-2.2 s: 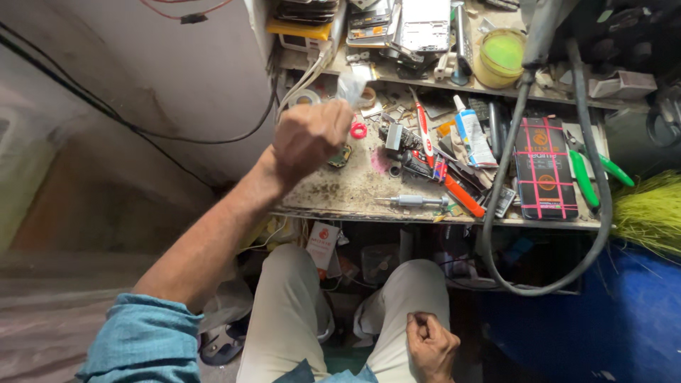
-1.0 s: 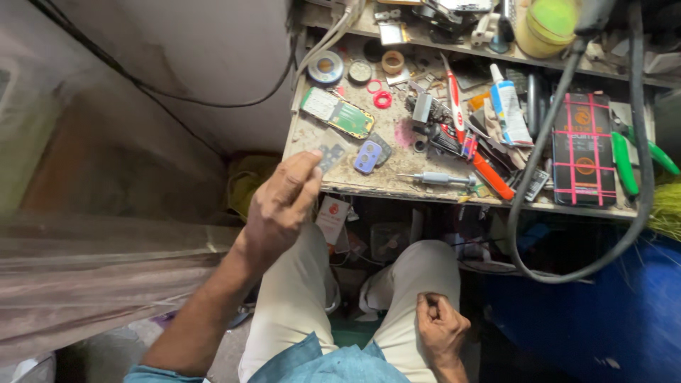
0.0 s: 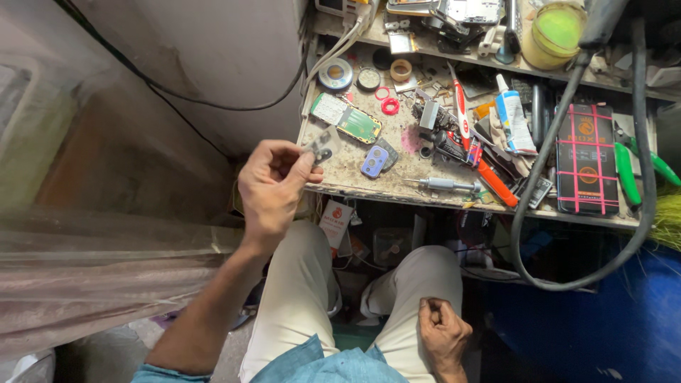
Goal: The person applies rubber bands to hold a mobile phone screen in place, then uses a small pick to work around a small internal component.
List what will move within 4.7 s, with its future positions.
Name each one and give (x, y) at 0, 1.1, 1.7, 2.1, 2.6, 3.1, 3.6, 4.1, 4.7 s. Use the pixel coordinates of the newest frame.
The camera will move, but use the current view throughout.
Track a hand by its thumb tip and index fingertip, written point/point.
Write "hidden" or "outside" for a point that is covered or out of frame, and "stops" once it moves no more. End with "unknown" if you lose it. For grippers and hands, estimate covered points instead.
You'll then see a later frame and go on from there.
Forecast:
lavender camera lens cover: (375, 161) (376, 157) (325, 155) (322, 159) stops
left hand: (310, 157)/(306, 151) (385, 174)/(362, 163) (340, 163)/(310, 154) (382, 166)/(398, 151) (422, 118)/(421, 113) outside (402, 34)/(404, 13) (408, 81)/(399, 61) (282, 317)/(260, 288)

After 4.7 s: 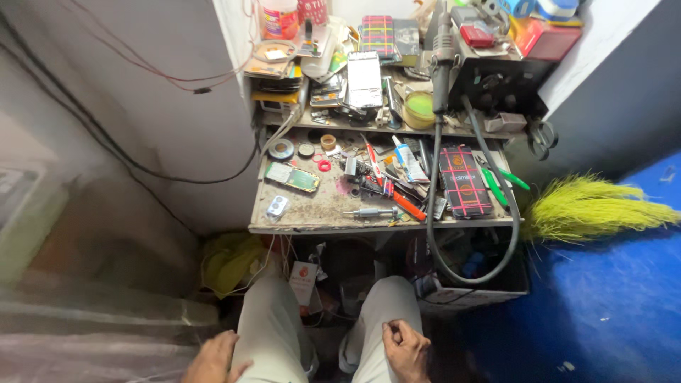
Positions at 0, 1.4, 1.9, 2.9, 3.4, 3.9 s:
small round black camera lens ring: (354, 191) hidden hidden (344, 284) (333, 317) (330, 319)
left hand: (255, 351)/(234, 323) (361, 188)/(355, 185) (359, 175)/(354, 177) (334, 287)/(340, 276) (325, 331)/(331, 308) (320, 332)/(329, 310)
right hand: (386, 326)/(391, 329) (388, 317)/(391, 313) (387, 317)/(390, 314) (358, 296)/(350, 294) (345, 315)/(340, 327) (344, 319)/(338, 330)

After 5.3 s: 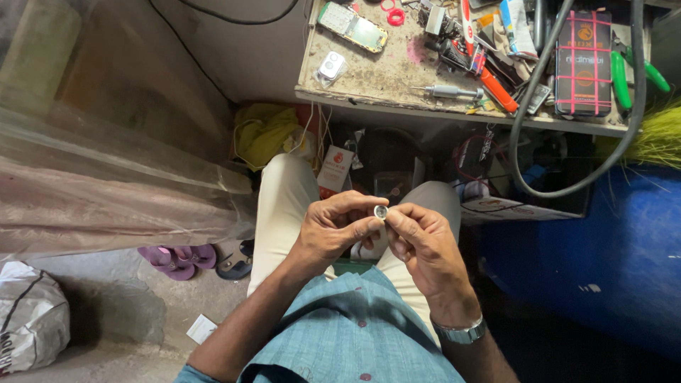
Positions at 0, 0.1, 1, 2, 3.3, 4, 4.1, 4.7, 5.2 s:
small round black camera lens ring: (381, 212) (381, 212) (381, 215) (384, 216) (379, 228) stops
left hand: (376, 224)/(384, 204) (375, 226)/(385, 205) (371, 224)/(374, 211) (373, 235)/(380, 217) (375, 225)/(375, 229) stops
right hand: (396, 214)/(385, 221) (395, 216)/(386, 219) (391, 219)/(387, 209) (394, 218)/(384, 216) (387, 230)/(377, 232) (392, 233)/(382, 233) (391, 231)/(381, 231) (393, 230)/(382, 231) (398, 224)/(385, 234)

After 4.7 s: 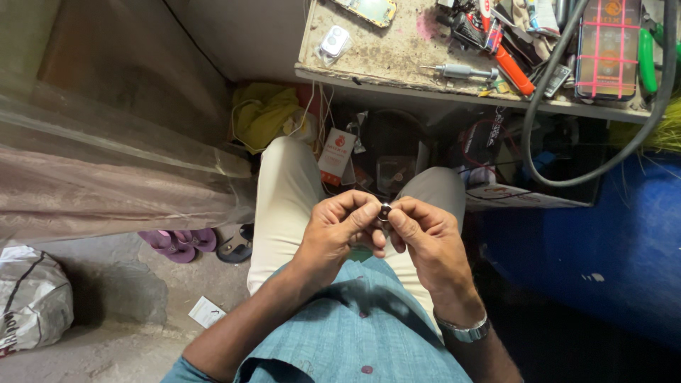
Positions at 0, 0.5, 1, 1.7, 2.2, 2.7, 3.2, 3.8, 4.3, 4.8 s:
small round black camera lens ring: (384, 212) (384, 214) (387, 212) (382, 208) (381, 212) (381, 213) (381, 218) (382, 213) (350, 163) (357, 79)
orange utility knife: (513, 69) (513, 69) (513, 69) (513, 69) (513, 69) (513, 69) (513, 69) (513, 69) (513, 69) (506, 57)
left hand: (370, 204)/(379, 211) (370, 205)/(381, 214) (370, 208)/(380, 215) (371, 213)/(374, 213) (376, 220)/(374, 210) (376, 219)/(374, 212) (366, 211)/(376, 217) (373, 216)/(380, 212) (344, 170)/(347, 157) (355, 89)/(358, 68)
right hand: (397, 216)/(385, 217) (402, 210)/(388, 220) (405, 207)/(389, 220) (388, 220)/(378, 215) (380, 217)/(381, 211) (381, 220)/(385, 215) (399, 218)/(387, 223) (391, 218)/(379, 220) (486, 90)/(491, 80) (503, 65)/(517, 58)

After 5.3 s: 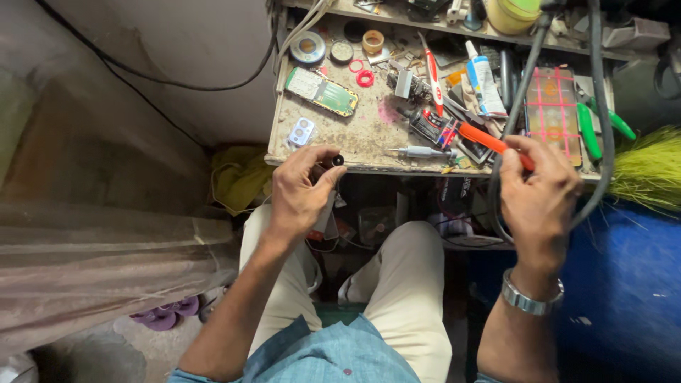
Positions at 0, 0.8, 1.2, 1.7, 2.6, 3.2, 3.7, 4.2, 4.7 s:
orange utility knife: (493, 145) (436, 192) (391, 152) (391, 203) (388, 183) (411, 186) (400, 186) (390, 191) (389, 194)
right hand: (508, 152)/(512, 146) (480, 190)/(470, 182) (393, 159)/(389, 136) (381, 181)/(376, 160) (367, 169)/(369, 154) (408, 175)/(393, 159) (404, 183)/(390, 159) (385, 185)/(381, 168) (383, 185)/(378, 171)

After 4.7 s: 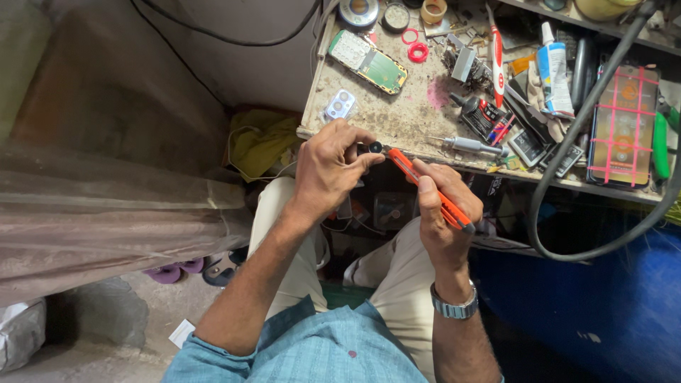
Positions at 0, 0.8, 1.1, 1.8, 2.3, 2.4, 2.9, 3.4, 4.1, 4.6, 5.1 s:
orange utility knife: (429, 188) (428, 191) (433, 185) (581, 214) (638, 133) (654, 132) (661, 135) (652, 135) (668, 139) (659, 136) (678, 139)
left hand: (383, 160)/(369, 141) (383, 160)/(371, 142) (378, 162)/(376, 138) (374, 160)/(375, 137) (370, 160)/(372, 137) stops
right hand: (424, 178)/(419, 162) (419, 182)/(422, 163) (422, 179)/(426, 159) (597, 174)/(586, 161) (625, 125)/(654, 86) (645, 121)/(669, 88) (643, 125)/(667, 90) (637, 127)/(663, 87) (651, 127)/(678, 90) (642, 128)/(664, 88) (661, 129)/outside

